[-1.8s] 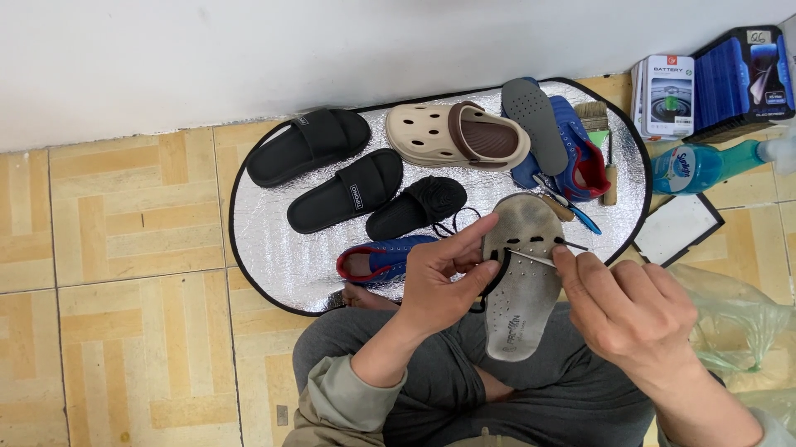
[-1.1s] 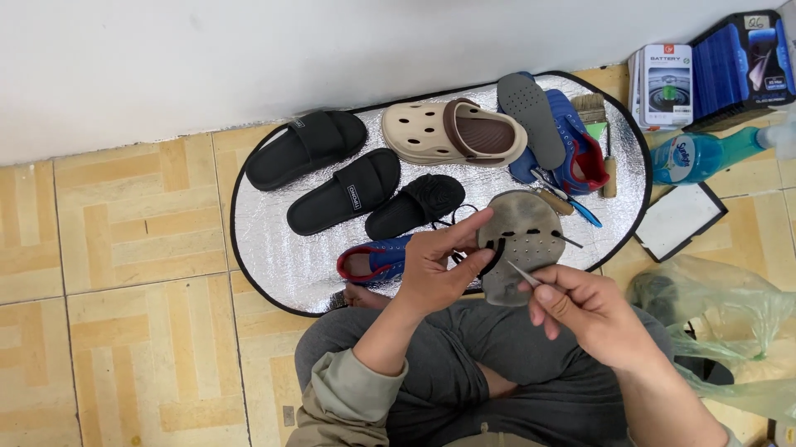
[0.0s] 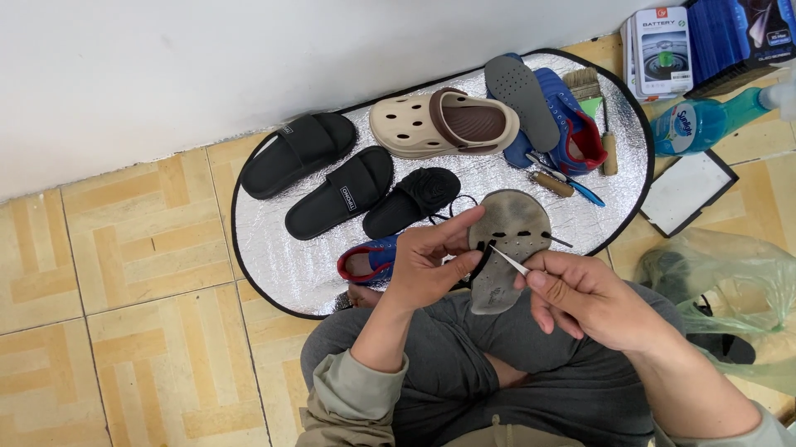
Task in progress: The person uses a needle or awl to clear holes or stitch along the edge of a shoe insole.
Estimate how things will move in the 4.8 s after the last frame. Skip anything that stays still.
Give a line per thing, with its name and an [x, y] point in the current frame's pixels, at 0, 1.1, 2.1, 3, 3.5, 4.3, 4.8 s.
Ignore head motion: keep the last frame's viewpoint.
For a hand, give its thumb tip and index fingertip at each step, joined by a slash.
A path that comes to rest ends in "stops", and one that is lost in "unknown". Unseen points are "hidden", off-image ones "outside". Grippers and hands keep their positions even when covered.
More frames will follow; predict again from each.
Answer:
metal tweezers: [527, 273] [546, 278] [529, 273] [528, 255] stops
left hand: [478, 263]/[480, 214] [475, 258]/[471, 206] [474, 255]/[473, 208] [470, 254]/[466, 199] [470, 255]/[466, 198] [475, 255]/[468, 203] [475, 257]/[471, 209]
right hand: [533, 275]/[516, 292] [549, 288]/[539, 273] [538, 281]/[512, 284] [563, 247]/[535, 233] [559, 249]/[536, 236] [545, 266]/[531, 248] [544, 262]/[538, 249]

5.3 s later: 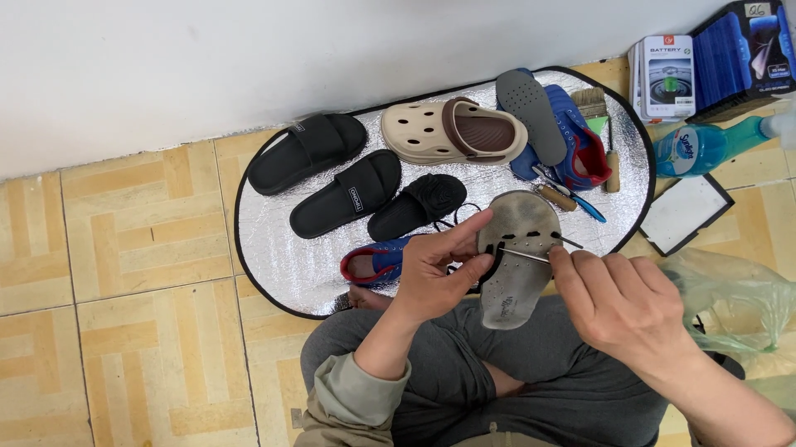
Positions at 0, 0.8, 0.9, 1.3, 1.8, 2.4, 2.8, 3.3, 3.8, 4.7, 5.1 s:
right hand: [569, 254]/[560, 239] [553, 240]/[557, 243] [554, 240]/[551, 237] [553, 249]/[553, 233] [558, 263]/[551, 241] [555, 257]/[548, 279] [556, 257]/[547, 279] [554, 260]/[552, 251] [561, 261]/[550, 245] [588, 269]/[555, 248] [585, 270]/[557, 247]

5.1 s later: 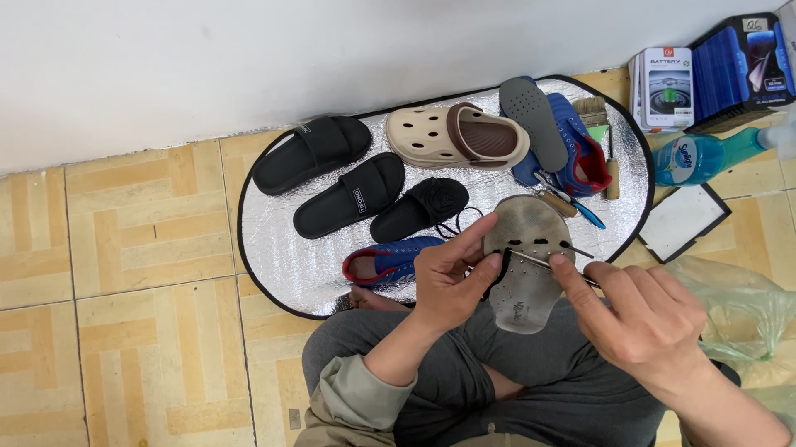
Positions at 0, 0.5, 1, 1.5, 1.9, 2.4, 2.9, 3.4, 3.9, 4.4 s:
worn gray perforated insole: [526, 264] [530, 265] [527, 268] [526, 274] [516, 263] [510, 262] [510, 267] [513, 266] stops
metal tweezers: [556, 269] [556, 269] [556, 268] [551, 262] [544, 269] [541, 275] [560, 291] [564, 294] stops
black shoelace: [504, 264] [504, 268] [506, 267] [505, 262] [500, 253] [490, 248] [492, 250] [491, 262] [491, 263] [497, 260]
right hand: [589, 275]/[563, 253] [580, 273]/[561, 255] [582, 269]/[561, 254] [580, 266]/[557, 245] [570, 285]/[544, 253] [554, 288]/[558, 271] [552, 309]/[559, 286] [544, 296]/[544, 283] [542, 297]/[540, 291] [544, 293]/[541, 289]

